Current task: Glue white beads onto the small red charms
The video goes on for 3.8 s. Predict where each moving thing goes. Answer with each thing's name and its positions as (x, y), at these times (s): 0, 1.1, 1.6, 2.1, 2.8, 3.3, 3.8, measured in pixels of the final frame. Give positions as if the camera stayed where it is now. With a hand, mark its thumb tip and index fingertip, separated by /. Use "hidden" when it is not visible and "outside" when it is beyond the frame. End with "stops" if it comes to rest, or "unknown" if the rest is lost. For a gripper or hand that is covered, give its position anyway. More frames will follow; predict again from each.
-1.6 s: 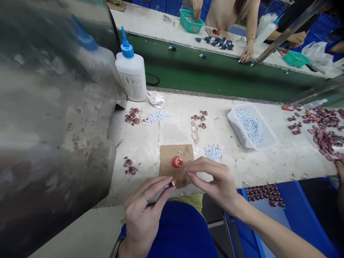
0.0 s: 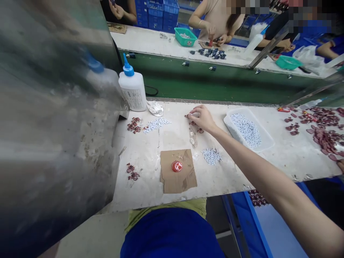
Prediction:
small red charm: hidden hidden hidden (137, 213) (163, 185) (167, 186) (170, 186)
tiny white bead: hidden hidden hidden hidden (194, 164) (182, 166) (182, 168)
right hand: (190, 115)/(191, 115) (203, 156)/(200, 156) (206, 161)/(201, 159) (205, 166)/(198, 167) (198, 166)/(196, 168) (187, 168)/(182, 168) (187, 171)/(181, 171)

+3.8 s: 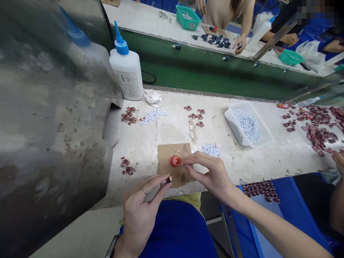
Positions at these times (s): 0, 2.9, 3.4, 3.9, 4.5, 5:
small red charm: (167, 181) (196, 104) stops
small red charm: hidden hidden hidden (139, 201) (154, 185) (161, 182)
right hand: (187, 166)/(181, 166) (205, 157)/(203, 157) (205, 158)/(201, 158) (202, 158)/(200, 161) (186, 162)/(181, 162) (187, 164)/(182, 165)

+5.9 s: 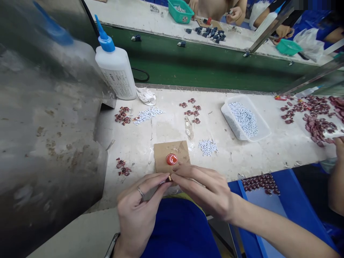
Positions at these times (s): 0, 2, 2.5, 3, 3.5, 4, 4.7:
small red charm: (168, 179) (200, 109) stops
small red charm: hidden hidden hidden hidden (156, 180) (156, 178) (166, 179)
tiny white bead: hidden hidden hidden (197, 160) (183, 159) (176, 159) (168, 175)
right hand: (183, 186)/(169, 180) (205, 157)/(199, 155) (202, 156)/(200, 157) (202, 161)/(200, 161) (188, 160)/(184, 161) (181, 161)/(176, 161) (175, 180)/(169, 179)

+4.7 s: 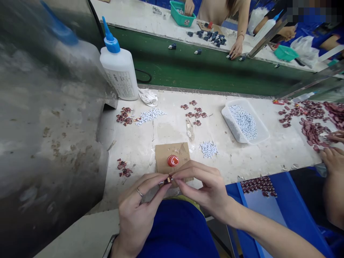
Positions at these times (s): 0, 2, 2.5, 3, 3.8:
small red charm: (167, 180) (204, 115) stops
right hand: (178, 182)/(172, 181) (202, 149)/(199, 149) (199, 148)/(197, 150) (186, 162)/(181, 161) (185, 164)/(179, 165)

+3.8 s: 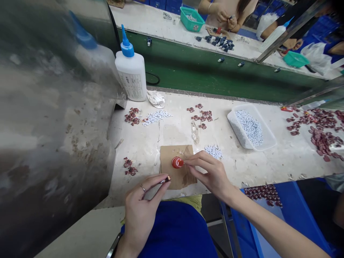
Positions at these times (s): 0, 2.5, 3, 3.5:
small red charm: (166, 180) (191, 116) stops
tiny white bead: hidden hidden (205, 166) (188, 163)
right hand: (190, 166)/(184, 166) (215, 170)/(204, 166) (210, 170)/(204, 169) (192, 164)/(189, 166)

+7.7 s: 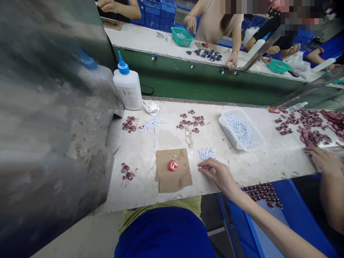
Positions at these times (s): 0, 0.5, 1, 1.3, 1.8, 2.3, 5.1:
small red charm: hidden hidden hidden (155, 190) (158, 185) (160, 186) (175, 120)
tiny white bead: hidden hidden hidden (195, 163) (189, 162) (177, 163) hidden
right hand: (200, 167)/(199, 168) (202, 169)/(199, 170) (197, 165)/(193, 164) (199, 166)/(197, 162) (191, 163)/(190, 165) (182, 165)/(177, 167) (210, 164)/(206, 163)

